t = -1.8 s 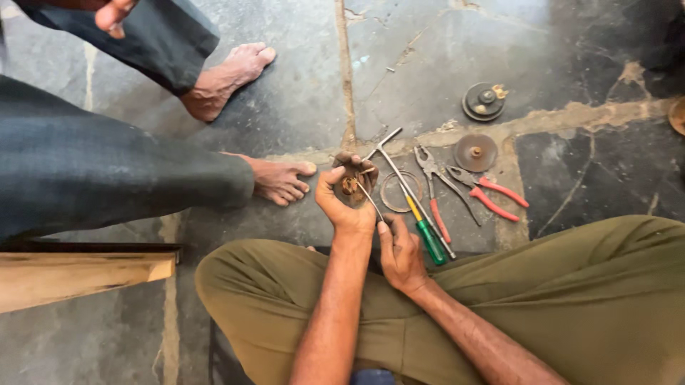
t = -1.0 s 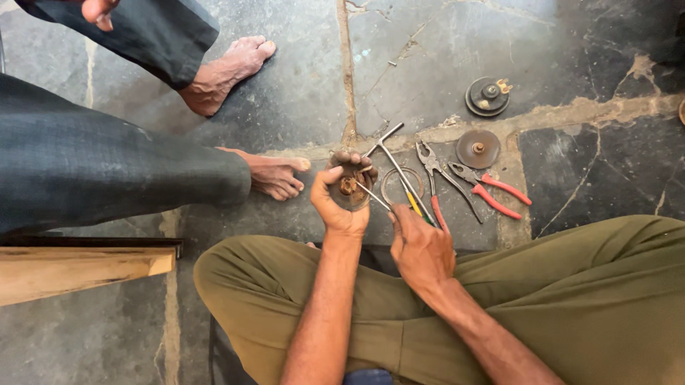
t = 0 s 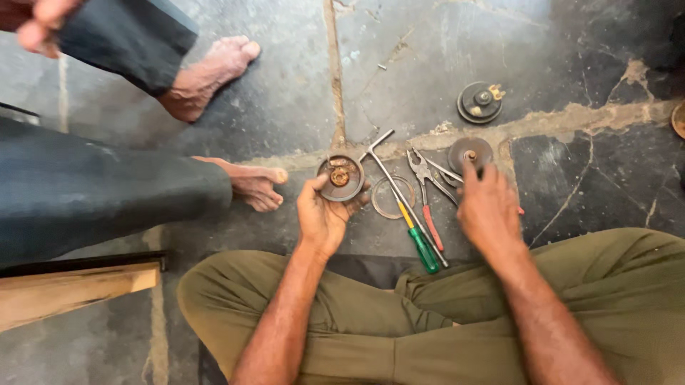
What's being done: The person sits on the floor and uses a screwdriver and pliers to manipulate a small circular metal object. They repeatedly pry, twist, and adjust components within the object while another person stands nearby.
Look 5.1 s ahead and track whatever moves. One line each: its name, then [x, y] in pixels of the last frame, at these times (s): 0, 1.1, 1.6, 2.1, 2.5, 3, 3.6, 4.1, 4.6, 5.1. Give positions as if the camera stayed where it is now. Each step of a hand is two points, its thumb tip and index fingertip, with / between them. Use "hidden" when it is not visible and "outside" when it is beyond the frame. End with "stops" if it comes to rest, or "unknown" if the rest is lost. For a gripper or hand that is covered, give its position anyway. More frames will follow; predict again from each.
round rusty metal housing: [340, 178] [353, 184] [358, 185] [358, 186] [360, 186] [359, 191] [357, 196] [361, 201] stops
thin steel rod: [454, 175] [465, 187] stops
green and yellow screwdriver: [411, 226] [400, 188] [397, 208] [401, 203] [396, 206] [392, 211] [393, 222] [401, 221] [398, 229] [399, 222]
left hand: [319, 171]/[347, 161] [325, 158]/[359, 161] [341, 163]/[360, 168] [330, 162]/[360, 167] [337, 162]/[360, 169] [337, 162]/[364, 177] [335, 166]/[359, 184] [347, 166]/[365, 191] [351, 162]/[366, 191] [354, 163]/[371, 190]
right hand: [461, 194]/[469, 175] [413, 213]/[411, 183] [407, 228]/[403, 202] [411, 227]/[407, 201] [412, 230]/[404, 204] [411, 242]/[398, 211] [404, 225]/[393, 228] [409, 238]/[408, 214] [406, 238]/[399, 219] [412, 242]/[403, 215]

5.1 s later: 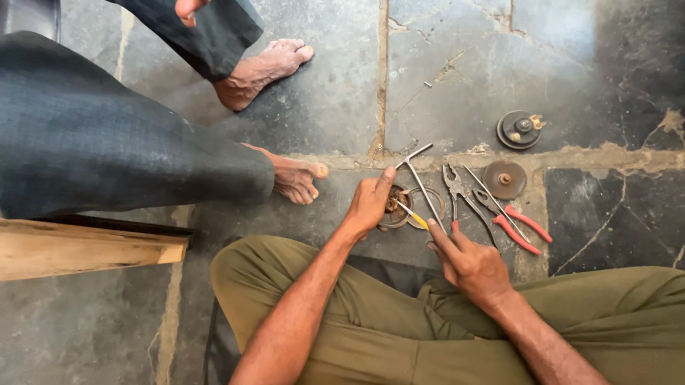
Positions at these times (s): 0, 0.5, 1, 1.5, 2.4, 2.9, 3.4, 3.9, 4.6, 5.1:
round rusty metal housing: [392, 206] [395, 197] [402, 206] [400, 202] [387, 193] [378, 188] [385, 187] [391, 187] [394, 186] [390, 195]
green and yellow screwdriver: [427, 227] [435, 228] [444, 231] [424, 232] [426, 217] [404, 223] [448, 200] [428, 211] [426, 212] [426, 217]
left hand: [388, 167]/[399, 195] [408, 185]/[408, 185] [408, 217]/[415, 197] [395, 210]/[406, 193] [378, 167]/[392, 174] [366, 166]/[385, 180] [357, 166]/[391, 174] [365, 168]/[388, 170] [383, 169]/[391, 175] [379, 164]/[387, 184]
right hand: [435, 249]/[429, 221] [440, 242]/[435, 231] [452, 238]/[445, 240] [417, 238]/[407, 233] [420, 227]/[421, 222] [393, 244]/[400, 235] [436, 211]/[447, 205] [433, 220]/[439, 210] [427, 221]/[431, 219] [431, 224]/[433, 226]

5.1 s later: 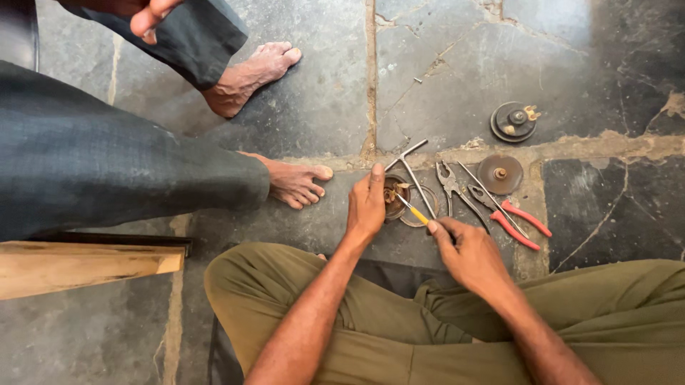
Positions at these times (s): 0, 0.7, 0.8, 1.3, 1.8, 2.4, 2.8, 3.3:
round rusty metal housing: [391, 198] [388, 201] [387, 204] [378, 188] [391, 184] [399, 183] [416, 212] [406, 189]
green and yellow screwdriver: [425, 221] [428, 225] [429, 229] [440, 214] [462, 235] stops
left hand: [378, 167]/[387, 186] [370, 168]/[384, 193] [370, 168]/[389, 192] [355, 160]/[382, 167] [389, 186]/[391, 166] [396, 189]/[398, 171] [406, 205]/[407, 189] [382, 178]/[404, 174]
right hand: [433, 227]/[435, 228] [438, 232]/[441, 232] [436, 230]/[436, 239] [443, 225]/[446, 231] [469, 212]/[478, 192] [422, 241]/[429, 225] [419, 207]/[429, 193] [479, 226]/[491, 221]

